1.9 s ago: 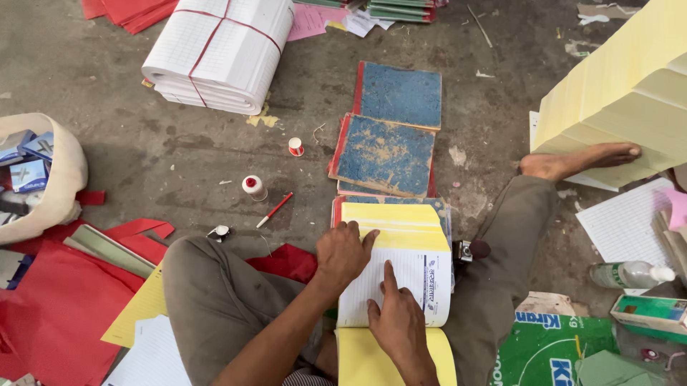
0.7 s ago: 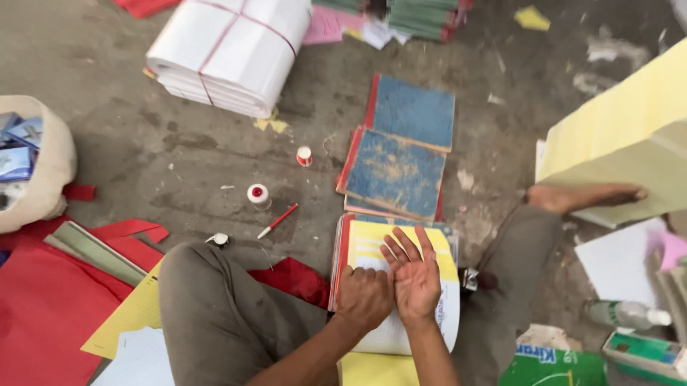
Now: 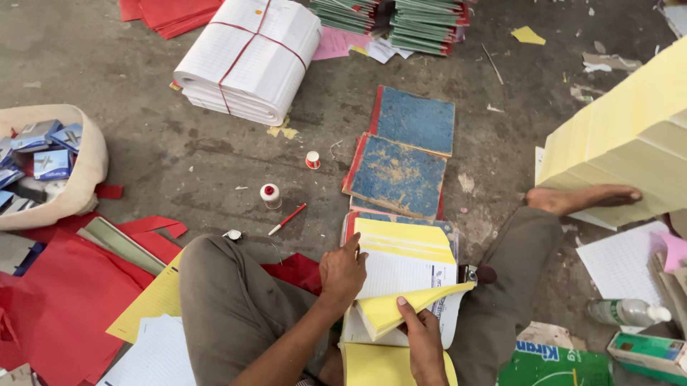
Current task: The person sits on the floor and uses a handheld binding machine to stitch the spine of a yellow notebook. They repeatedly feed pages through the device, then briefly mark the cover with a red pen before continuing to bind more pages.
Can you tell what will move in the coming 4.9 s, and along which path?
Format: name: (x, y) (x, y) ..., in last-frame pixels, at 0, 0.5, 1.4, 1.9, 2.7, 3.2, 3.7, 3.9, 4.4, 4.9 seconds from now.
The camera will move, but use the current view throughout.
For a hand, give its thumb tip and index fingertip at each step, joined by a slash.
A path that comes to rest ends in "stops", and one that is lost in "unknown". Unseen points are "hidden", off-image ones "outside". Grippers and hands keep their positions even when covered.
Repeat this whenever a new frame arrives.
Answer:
metal handheld numbering stamp machine: (479, 274) (479, 274) (479, 274) (479, 274) (476, 275) (459, 284) (458, 266) (447, 271) (474, 265) (449, 269)
notebook of yellow and white pages: (400, 311) (408, 311) (407, 298) (399, 318) (400, 313) (402, 303) (405, 304) stops
left hand: (366, 253)/(358, 231) (374, 254)/(368, 233) (394, 243)/(385, 254) (332, 238)/(329, 232) (355, 290)/(373, 268) (368, 289)/(380, 272) (366, 285)/(377, 265) (367, 281)/(380, 262) (384, 314)/(395, 304) (363, 284)/(375, 263)
right hand: (403, 300)/(394, 305) (404, 299)/(394, 304) (405, 317)/(395, 315) (472, 279)/(471, 275) (478, 269)/(482, 259) (454, 268)/(454, 257) (451, 247)/(452, 233) (441, 248)/(440, 236) (468, 249)/(469, 239) (439, 249)/(438, 238)

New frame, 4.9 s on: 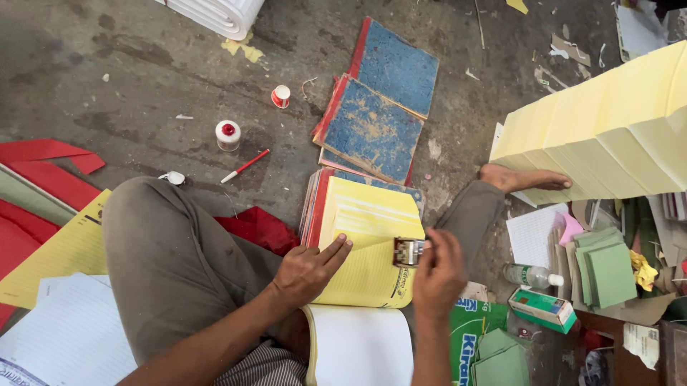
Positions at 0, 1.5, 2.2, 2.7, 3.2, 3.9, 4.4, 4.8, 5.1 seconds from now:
left hand: (328, 260)/(345, 240) (341, 268)/(359, 246) (357, 308)/(373, 282) (353, 296)/(374, 266) (359, 310)/(373, 286) (335, 254)/(355, 238) (340, 257)/(357, 243) (332, 255)/(350, 236) (350, 295)/(366, 269)
right hand: (425, 241)/(427, 229) (430, 243)/(432, 228) (446, 241)/(449, 224) (443, 241)/(445, 224) (440, 246)/(443, 229) (437, 247)/(439, 233) (437, 249)/(439, 234) (421, 243)/(422, 227) (432, 240)/(434, 224)

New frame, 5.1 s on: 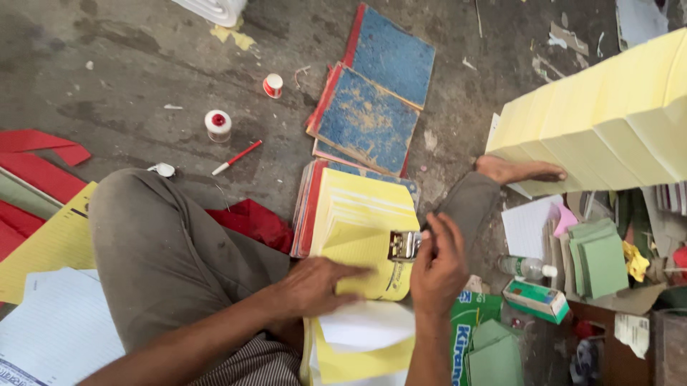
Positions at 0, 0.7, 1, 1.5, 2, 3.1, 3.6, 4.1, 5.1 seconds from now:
metal handheld numbering stamp machine: (410, 246) (416, 250) (413, 254) (412, 257) (409, 256) (423, 247) (426, 246) (425, 245) (417, 248)
left hand: (346, 289)/(363, 264) (333, 248)/(351, 232) (348, 268)/(360, 246) (342, 260)/(359, 239) (339, 261)/(358, 239) (336, 267)/(354, 252) (346, 283)/(363, 271) (348, 294)/(366, 279) (349, 300)/(366, 277)
right hand: (430, 236)/(433, 220) (430, 244)/(432, 228) (426, 242)/(428, 226) (428, 246)/(429, 229) (425, 245)/(426, 228) (439, 243)/(441, 228) (447, 246)/(448, 231) (446, 246)/(447, 230) (439, 245)/(440, 230)

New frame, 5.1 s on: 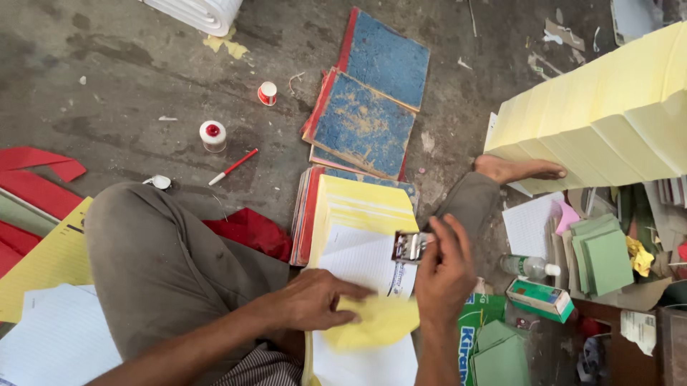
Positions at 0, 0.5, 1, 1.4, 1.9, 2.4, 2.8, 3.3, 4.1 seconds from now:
left hand: (349, 302)/(365, 278) (343, 299)/(357, 275) (345, 275)/(356, 253) (350, 311)/(361, 298) (346, 293)/(365, 270) (350, 293)/(364, 268) (344, 298)/(362, 276) (343, 296)/(358, 271) (333, 274)/(356, 260)

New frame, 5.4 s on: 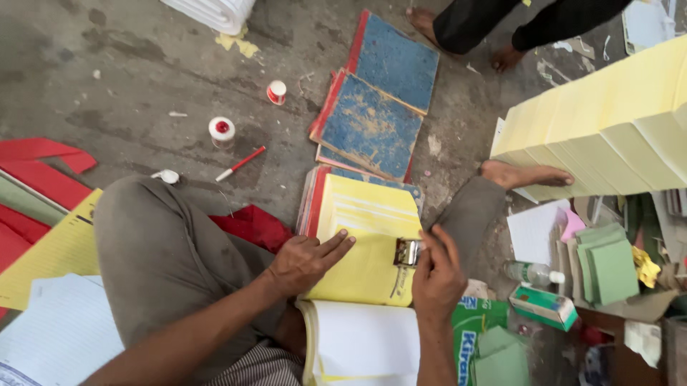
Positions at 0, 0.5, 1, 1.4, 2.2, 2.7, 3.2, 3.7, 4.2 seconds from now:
metal handheld numbering stamp machine: (413, 253) (413, 247) (421, 249) (415, 254) (416, 258) (412, 254) (409, 257) (437, 255) (418, 257)
left hand: (329, 253)/(350, 233) (324, 251)/(346, 231) (331, 253)/(351, 236) (334, 250)/(354, 230) (346, 280)/(360, 256) (341, 278)/(361, 252) (336, 269)/(357, 243) (333, 268)/(355, 253) (331, 256)/(352, 239)
right hand: (426, 248)/(424, 231) (429, 246)/(426, 229) (435, 247)/(433, 232) (429, 249)/(426, 231) (431, 250)/(428, 234) (425, 244)/(424, 228) (426, 247)/(424, 231) (456, 248)/(457, 234) (430, 251)/(430, 235)

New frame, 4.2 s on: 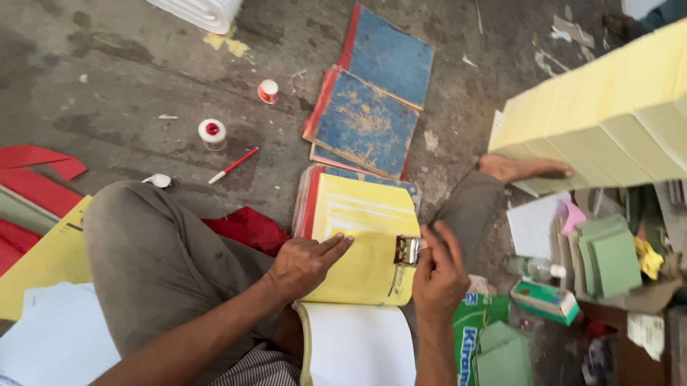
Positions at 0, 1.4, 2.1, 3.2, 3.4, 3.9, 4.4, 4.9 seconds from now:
metal handheld numbering stamp machine: (413, 251) (408, 245) (411, 236) (408, 251) (416, 242) (416, 240) (409, 247) (407, 243)
left hand: (327, 253)/(347, 236) (323, 249)/(343, 229) (340, 296)/(357, 272) (327, 251)/(348, 229) (346, 302)/(364, 278) (350, 303)/(371, 276) (347, 293)/(364, 265) (338, 318)/(363, 299)

